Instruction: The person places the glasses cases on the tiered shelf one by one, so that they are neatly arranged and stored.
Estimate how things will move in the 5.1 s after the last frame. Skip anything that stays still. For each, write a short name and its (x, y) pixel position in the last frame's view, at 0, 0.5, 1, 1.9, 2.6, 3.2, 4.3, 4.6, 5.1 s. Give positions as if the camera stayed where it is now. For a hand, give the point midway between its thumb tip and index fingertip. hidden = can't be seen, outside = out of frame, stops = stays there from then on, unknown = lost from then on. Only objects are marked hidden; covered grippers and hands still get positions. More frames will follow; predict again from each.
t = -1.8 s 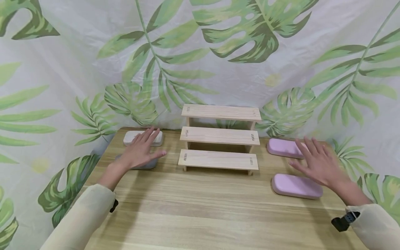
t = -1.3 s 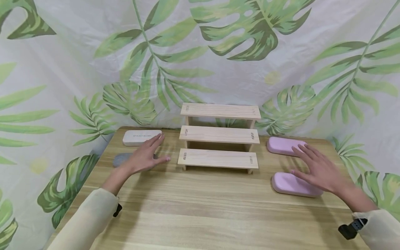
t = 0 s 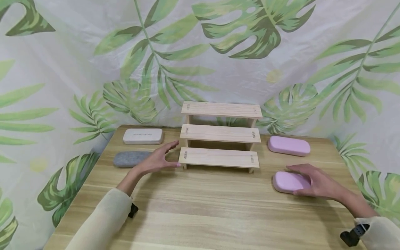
pink glasses case: (296, 183) (296, 183) (296, 183) (296, 184) (294, 182) (291, 177) (280, 161) (277, 158) (272, 152)
right hand: (281, 180) (283, 181) (284, 183) (284, 183) (282, 181) (279, 175) (270, 161) (267, 157) (263, 152)

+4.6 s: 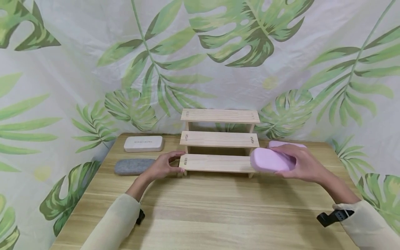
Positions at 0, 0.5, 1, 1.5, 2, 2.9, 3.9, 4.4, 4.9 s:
pink glasses case: (275, 161) (270, 155) (266, 151) (261, 145) (256, 140) (246, 130) (234, 120) (227, 116) (221, 113)
right hand: (265, 160) (261, 156) (257, 151) (251, 146) (246, 140) (237, 131) (225, 121) (219, 117) (213, 114)

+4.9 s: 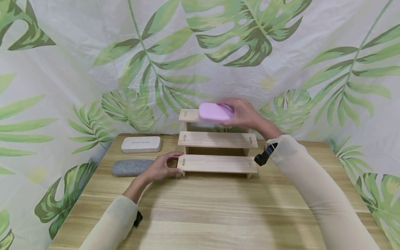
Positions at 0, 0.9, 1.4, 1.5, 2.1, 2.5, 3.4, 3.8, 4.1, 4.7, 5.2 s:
pink glasses case: (219, 113) (210, 111) (205, 111) (204, 110) (200, 110) (197, 111) stops
right hand: (211, 114) (202, 112) (197, 111) (196, 111) (192, 111) (189, 110) (186, 111) (185, 111) (186, 110) (189, 109) (195, 109)

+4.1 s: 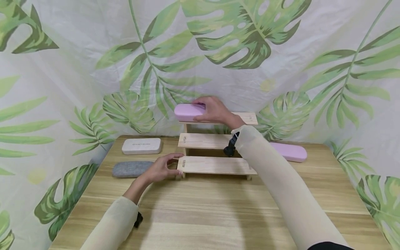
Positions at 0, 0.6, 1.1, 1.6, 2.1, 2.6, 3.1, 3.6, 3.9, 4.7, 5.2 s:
right hand: (186, 112) (189, 110) (195, 111) (203, 113) (211, 116) (219, 122) (229, 128) (239, 133) (242, 134) (254, 138) (260, 140)

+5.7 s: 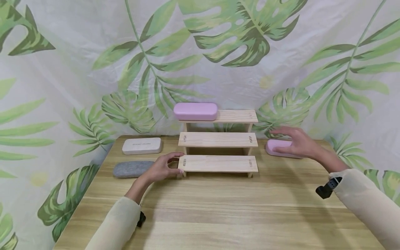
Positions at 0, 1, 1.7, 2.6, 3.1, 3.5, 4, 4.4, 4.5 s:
right hand: (264, 141) (272, 145) (273, 147) (274, 147) stops

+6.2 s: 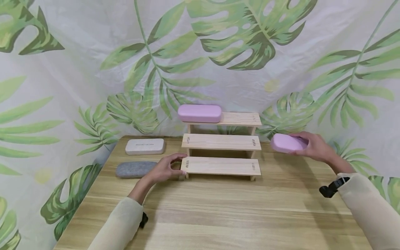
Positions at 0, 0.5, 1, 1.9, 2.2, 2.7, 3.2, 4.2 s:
pink glasses case: (291, 144) (291, 139) (287, 132) (275, 122) (269, 120) (263, 117) (258, 116) (250, 115)
right hand: (281, 144) (280, 139) (277, 132) (265, 123) (260, 120) (253, 117) (248, 116) (240, 115)

